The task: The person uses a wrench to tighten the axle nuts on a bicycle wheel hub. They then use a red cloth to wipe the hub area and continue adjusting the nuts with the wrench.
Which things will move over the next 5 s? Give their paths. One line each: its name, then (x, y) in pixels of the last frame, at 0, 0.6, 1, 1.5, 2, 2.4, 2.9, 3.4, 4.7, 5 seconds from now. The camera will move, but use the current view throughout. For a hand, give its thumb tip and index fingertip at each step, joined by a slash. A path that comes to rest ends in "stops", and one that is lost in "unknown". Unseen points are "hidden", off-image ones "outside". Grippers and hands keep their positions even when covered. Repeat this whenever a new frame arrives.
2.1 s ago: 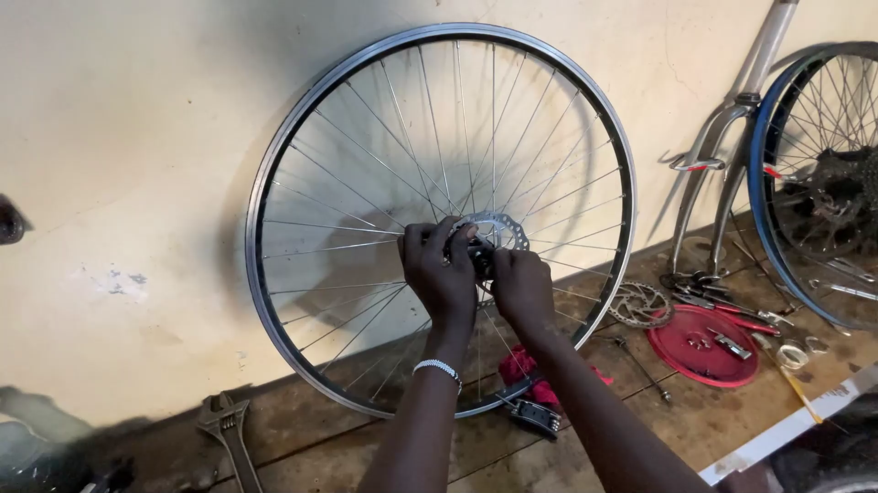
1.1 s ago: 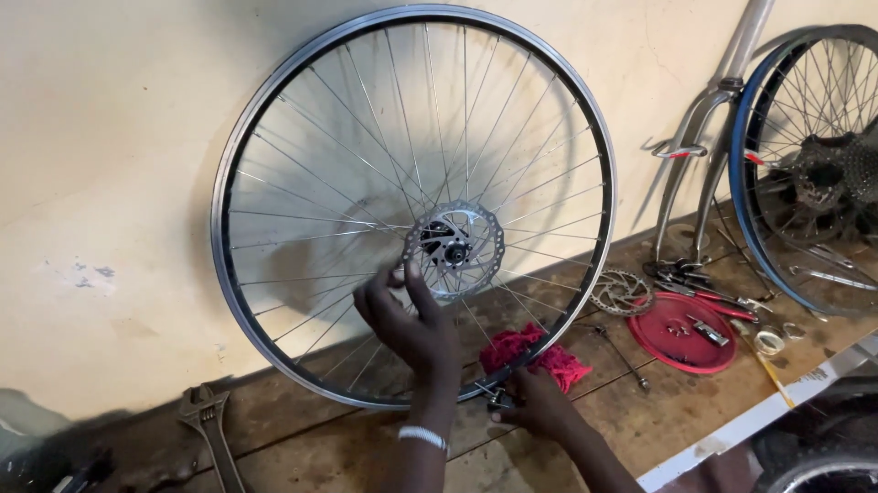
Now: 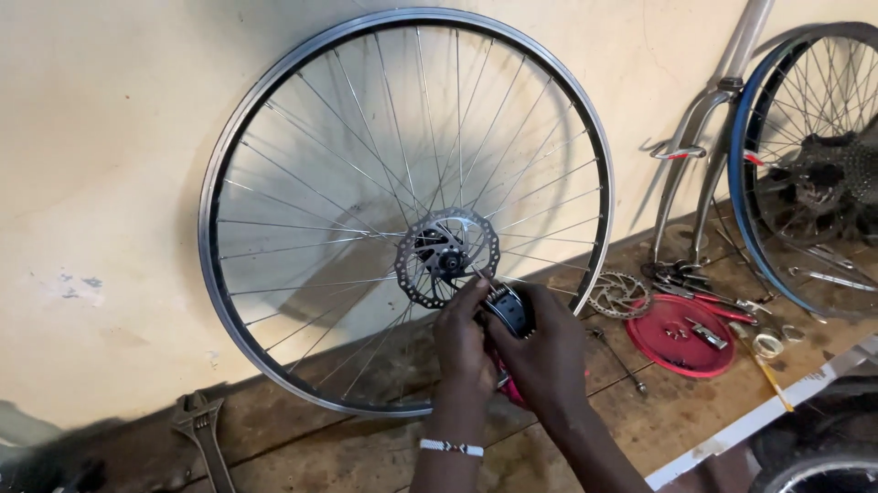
black folding multi-tool: (509, 311) (490, 295) (488, 292) (472, 286) (466, 306) (486, 300) (483, 306) (484, 300) (477, 300) (472, 296)
left hand: (486, 284)/(489, 273) (474, 269)/(474, 259) (473, 266)/(479, 259) (469, 265)/(478, 256) (462, 275)/(478, 286) (466, 266)/(474, 295) (473, 265)/(491, 278) (460, 275)/(488, 299) (466, 252)/(479, 287) (450, 264)/(485, 295)
right hand: (490, 317)/(505, 295) (468, 301)/(497, 273) (467, 301)/(492, 268) (472, 301)/(474, 260) (460, 260)/(494, 290) (467, 247)/(486, 289) (471, 259)/(494, 308) (491, 256)/(484, 295) (464, 290)/(504, 288) (499, 260)/(487, 287)

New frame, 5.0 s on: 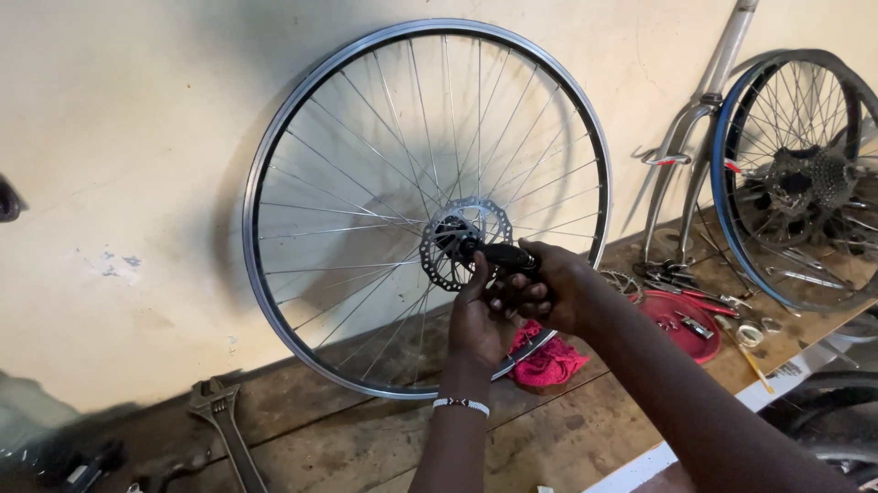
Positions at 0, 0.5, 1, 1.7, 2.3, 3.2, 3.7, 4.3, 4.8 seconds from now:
left hand: (480, 241)/(509, 269) (489, 237)/(502, 250) (485, 236)/(497, 241) (492, 227)/(509, 249) (484, 226)/(493, 249) (485, 245)/(486, 270) (481, 245)/(488, 276) (491, 249)/(502, 272) (478, 249)/(502, 276)
right hand: (519, 241)/(509, 265) (485, 266)/(516, 270) (472, 254)/(510, 269) (510, 218)/(525, 262) (485, 251)/(515, 283) (485, 227)/(483, 262) (474, 247)/(492, 266) (478, 261)/(520, 267) (506, 236)/(502, 265)

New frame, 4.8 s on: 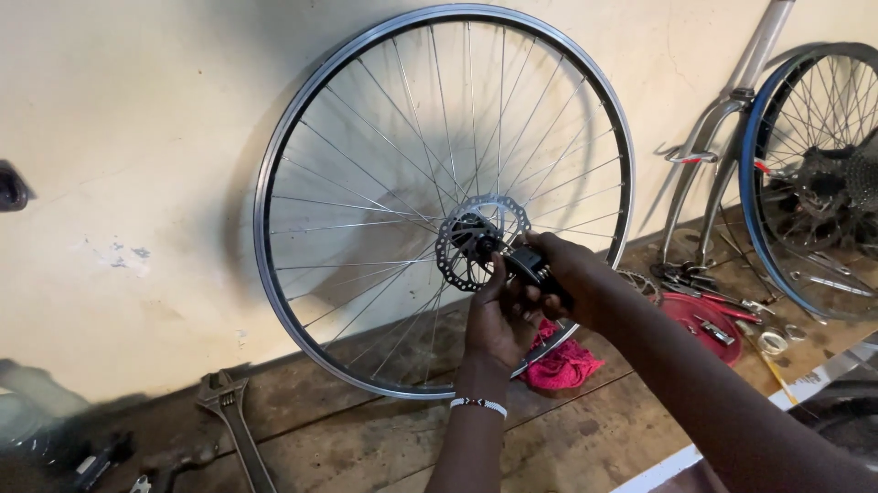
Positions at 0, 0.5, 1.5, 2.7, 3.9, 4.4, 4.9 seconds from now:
black folding multi-tool: (532, 268) (516, 274) (517, 276) (519, 317) (524, 307) (513, 300) (507, 294)
left hand: (495, 248)/(520, 277) (497, 251)/(513, 278) (511, 314)/(513, 297) (491, 283)/(502, 273) (509, 272)/(515, 269) (500, 267)/(506, 266) (497, 259)/(503, 255)
right hand: (525, 235)/(520, 265) (516, 244)/(527, 275) (517, 252)/(517, 281) (514, 301)/(509, 298) (528, 287)/(524, 283) (509, 270)/(514, 271) (501, 260)/(506, 261)

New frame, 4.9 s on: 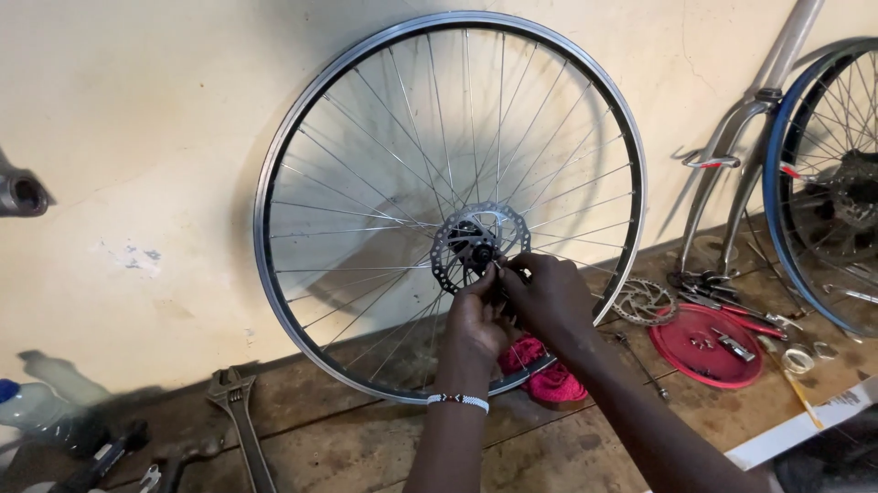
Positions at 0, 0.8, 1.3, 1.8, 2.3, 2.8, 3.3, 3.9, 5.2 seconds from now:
black folding multi-tool: (503, 301) (509, 300) (513, 300) (512, 299) (510, 298) (523, 296) (503, 301) (521, 296) (515, 291)
left hand: (494, 266)/(502, 261) (498, 265)/(504, 278) (497, 253)/(510, 266) (494, 260)/(506, 264) (494, 257)/(501, 259) (489, 282)/(509, 296) (491, 266)/(506, 272) (503, 268)/(528, 278) (482, 272)/(519, 272)
right hand: (493, 268)/(501, 269) (493, 260)/(521, 284) (497, 271)/(502, 302) (506, 277)/(508, 297) (502, 284)/(510, 307) (517, 263)/(508, 298) (498, 278)/(516, 316) (563, 260)/(544, 301) (525, 277)/(516, 316)

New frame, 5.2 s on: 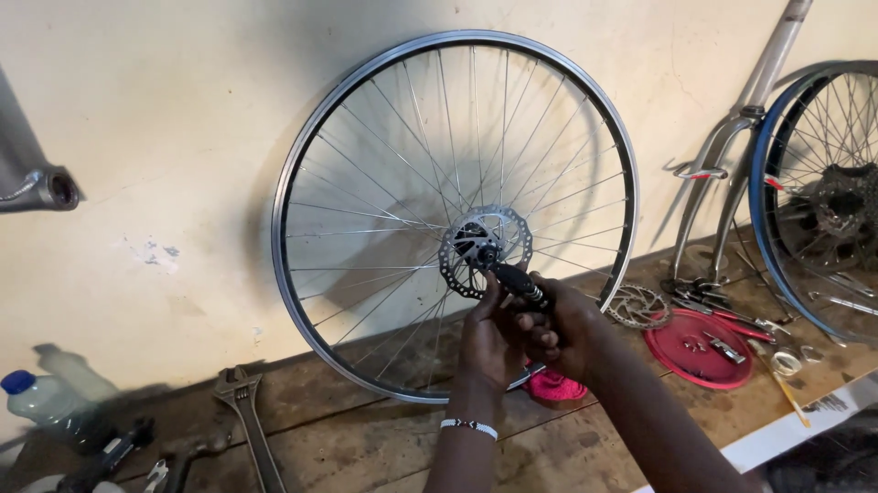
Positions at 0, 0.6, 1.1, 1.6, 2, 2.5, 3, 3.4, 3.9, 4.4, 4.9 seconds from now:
black folding multi-tool: (521, 285) (516, 280) (530, 283) (514, 286) (509, 280) (521, 289) (518, 289) (527, 288) (525, 278) (520, 290) (499, 290)
left hand: (491, 266)/(526, 267) (501, 253)/(517, 273) (504, 264)/(527, 275) (516, 249)/(524, 271) (490, 273)/(500, 280) (512, 263)/(522, 275) (499, 258)/(515, 269) (514, 258)/(523, 272) (498, 247)/(528, 256) (519, 259)/(520, 279) (480, 278)/(499, 290)
right hand: (531, 272)/(522, 309) (508, 292)/(534, 284) (554, 257)/(526, 312) (500, 305)/(530, 291) (490, 280)/(527, 292) (522, 273)/(511, 302) (526, 268)/(515, 291) (531, 266)/(510, 300) (535, 262)/(525, 290) (498, 302)/(531, 289) (489, 286)/(531, 296)

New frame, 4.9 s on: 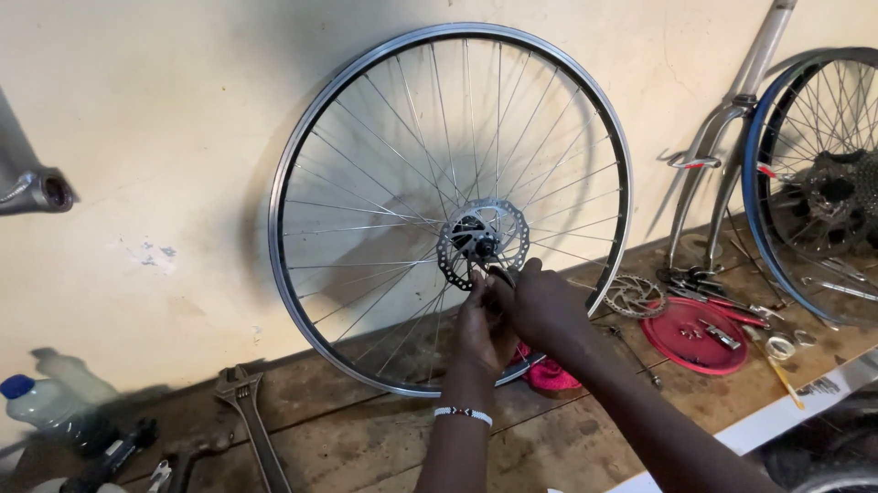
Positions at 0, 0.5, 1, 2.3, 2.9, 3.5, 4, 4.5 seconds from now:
black folding multi-tool: (498, 282) (516, 290) (520, 294) (631, 344) hidden hidden (692, 350) (665, 364)
left hand: (479, 271)/(498, 282) (501, 262)/(512, 264) (502, 262)/(520, 262) (638, 307)/(633, 311) (682, 309)/(675, 308) (704, 319)/(707, 330) (705, 311)/(698, 321) (682, 315)/(667, 320)
right hand: (488, 278)/(530, 287) (505, 260)/(515, 291) (505, 264)/(510, 292) (663, 328)/(658, 326) (684, 320)/(675, 318) (697, 331)/(701, 321) (705, 319)/(704, 314) (697, 319)/(700, 300)

